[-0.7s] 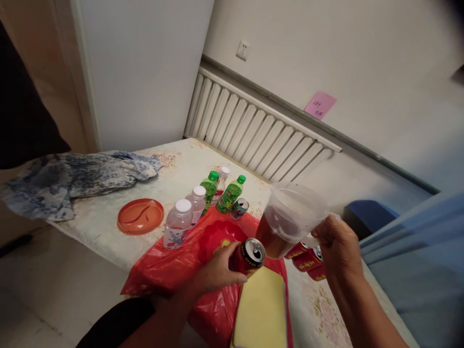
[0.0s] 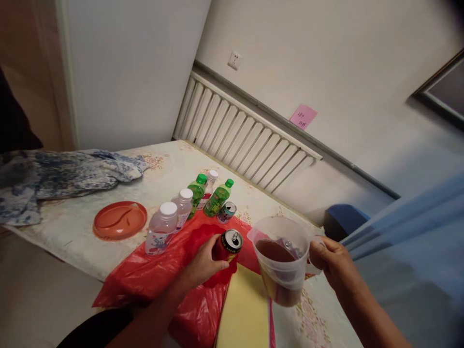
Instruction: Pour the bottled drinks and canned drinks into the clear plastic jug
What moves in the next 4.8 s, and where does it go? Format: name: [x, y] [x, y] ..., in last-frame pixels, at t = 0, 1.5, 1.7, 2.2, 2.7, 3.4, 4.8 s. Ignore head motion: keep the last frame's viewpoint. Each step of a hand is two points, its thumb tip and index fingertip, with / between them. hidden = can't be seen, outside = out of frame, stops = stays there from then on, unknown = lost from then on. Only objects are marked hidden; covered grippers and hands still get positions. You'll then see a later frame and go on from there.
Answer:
clear plastic jug: [282, 261] [274, 263] stops
right hand: [309, 241]/[316, 258] [292, 241]/[302, 254] stops

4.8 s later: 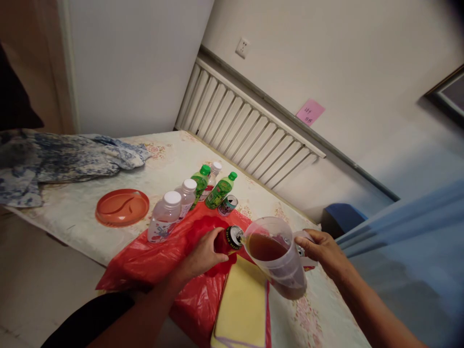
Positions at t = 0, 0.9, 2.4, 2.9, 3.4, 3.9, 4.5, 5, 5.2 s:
red can with black rim: [230, 241] [229, 239] [249, 292] [257, 279] [261, 278] [279, 292] [313, 328] [323, 314] [322, 299]
clear plastic jug: [276, 257] [274, 245] [231, 228] stops
left hand: [226, 256]/[228, 230] [226, 259]/[229, 230] [239, 321]/[250, 276] [250, 301]/[261, 266] [254, 300]/[265, 271] [251, 286]/[255, 267] [254, 296]/[257, 275] [254, 292]/[255, 275] [253, 291]/[253, 275]
right hand: [293, 236]/[302, 249] [314, 224]/[317, 249] [270, 240]/[264, 239] [265, 300]/[267, 269] [256, 290]/[262, 267] [279, 298]/[284, 281] [315, 331]/[315, 314] [326, 315]/[326, 305] [323, 297]/[327, 292]

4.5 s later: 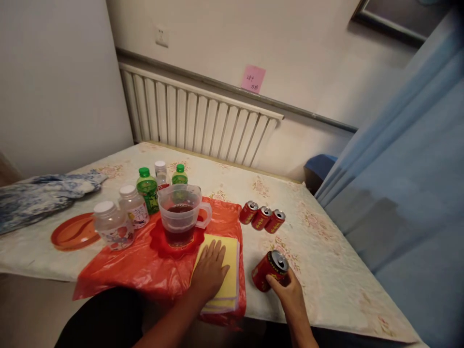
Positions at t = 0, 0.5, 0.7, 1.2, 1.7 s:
red can with black rim: [270, 272] [287, 258] [289, 246] [290, 230] [289, 230]
right hand: [268, 273]/[274, 261] [286, 258]/[291, 250] [287, 244]/[295, 239] [286, 229]/[295, 226] [284, 235]/[290, 231]

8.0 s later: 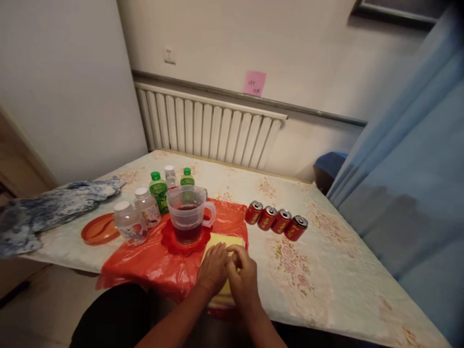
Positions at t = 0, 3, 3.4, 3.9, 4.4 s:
green can: hidden [216, 255] [212, 256] [204, 256] [202, 256]
right hand: [231, 261]/[224, 254] [220, 264]/[223, 238] [213, 266]/[221, 236] [205, 266]/[211, 238] [203, 265]/[209, 238]

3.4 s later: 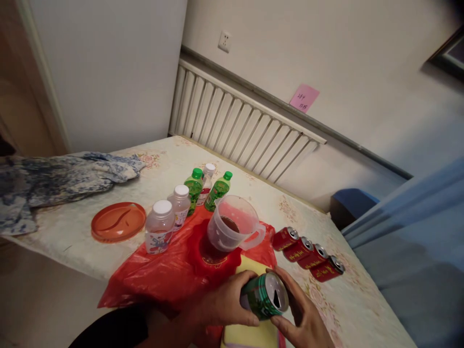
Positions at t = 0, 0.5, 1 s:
green can: [264, 296] [255, 294] [250, 292]
left hand: [256, 328]/[261, 282] [251, 327]/[259, 280] [245, 323]/[253, 281]
right hand: [272, 315]/[273, 270] [261, 313]/[261, 269] [258, 310]/[257, 268]

